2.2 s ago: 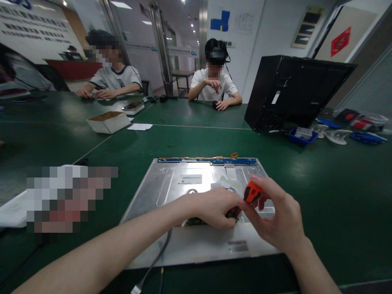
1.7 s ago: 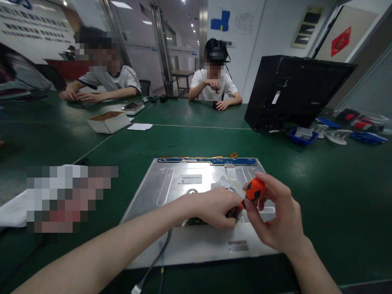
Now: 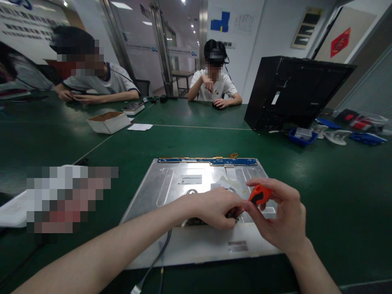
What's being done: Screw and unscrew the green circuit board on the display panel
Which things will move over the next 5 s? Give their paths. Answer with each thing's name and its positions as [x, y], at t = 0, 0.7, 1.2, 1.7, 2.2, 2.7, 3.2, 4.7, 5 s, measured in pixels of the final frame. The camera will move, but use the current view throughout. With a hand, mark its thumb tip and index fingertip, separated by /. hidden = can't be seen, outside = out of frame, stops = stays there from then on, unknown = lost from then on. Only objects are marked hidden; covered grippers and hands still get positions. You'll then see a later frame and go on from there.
orange and black screwdriver: [255, 198] [251, 191] [257, 196] [251, 192] [255, 195] [258, 199] [254, 195] stops

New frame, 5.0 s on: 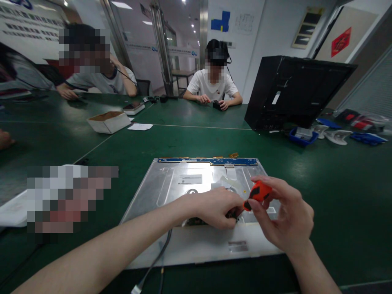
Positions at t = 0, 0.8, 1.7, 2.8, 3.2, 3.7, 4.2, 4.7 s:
right hand: [252, 203]/[261, 180] [255, 199]/[259, 177] [253, 198]/[259, 178] [251, 207]/[269, 186] [252, 203]/[260, 183] [252, 200]/[262, 185] [250, 205]/[271, 185] [257, 197]/[260, 180]

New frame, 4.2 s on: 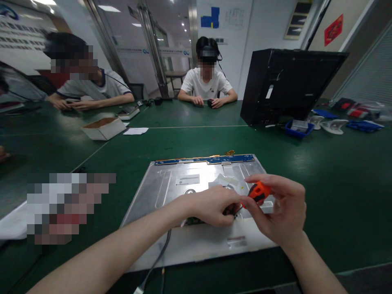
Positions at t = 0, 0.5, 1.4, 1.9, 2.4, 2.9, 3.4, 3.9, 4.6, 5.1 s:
orange and black screwdriver: [255, 195] [248, 190] [248, 189] [250, 189] [246, 187] [248, 190] [246, 187] [247, 189] [248, 190] [251, 192]
right hand: [243, 202]/[261, 180] [249, 193]/[250, 177] [247, 196]/[251, 175] [243, 198]/[254, 173] [248, 195]/[249, 173] [244, 197]/[252, 178] [245, 196]/[250, 173] [245, 194]/[248, 176] [245, 198]/[253, 177] [243, 199]/[257, 176]

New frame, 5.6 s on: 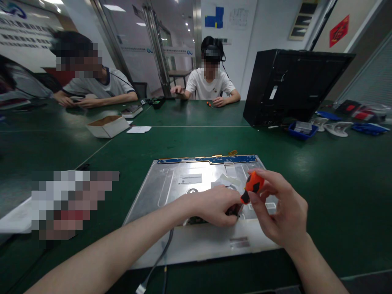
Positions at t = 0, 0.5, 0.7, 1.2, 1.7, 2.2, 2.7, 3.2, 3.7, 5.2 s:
orange and black screwdriver: [252, 188] [256, 189] [250, 189] [254, 190] [256, 187] [253, 188] [255, 190] [254, 189] [254, 189] [275, 196]
left hand: [234, 219]/[233, 218] [234, 219]/[233, 218] [234, 219]/[233, 217] [234, 218]/[231, 217] [236, 217]/[230, 217] [235, 217]/[231, 218] [236, 217]/[233, 218] [235, 217]/[232, 219] [235, 217]/[231, 219] [168, 198]/[173, 189]
right hand: [251, 196]/[257, 173] [249, 198]/[260, 176] [252, 195]/[254, 175] [250, 195]/[258, 176] [253, 195]/[261, 173] [250, 195]/[256, 175] [250, 196]/[256, 176] [252, 197]/[255, 171] [252, 196]/[255, 173] [269, 195]/[265, 188]

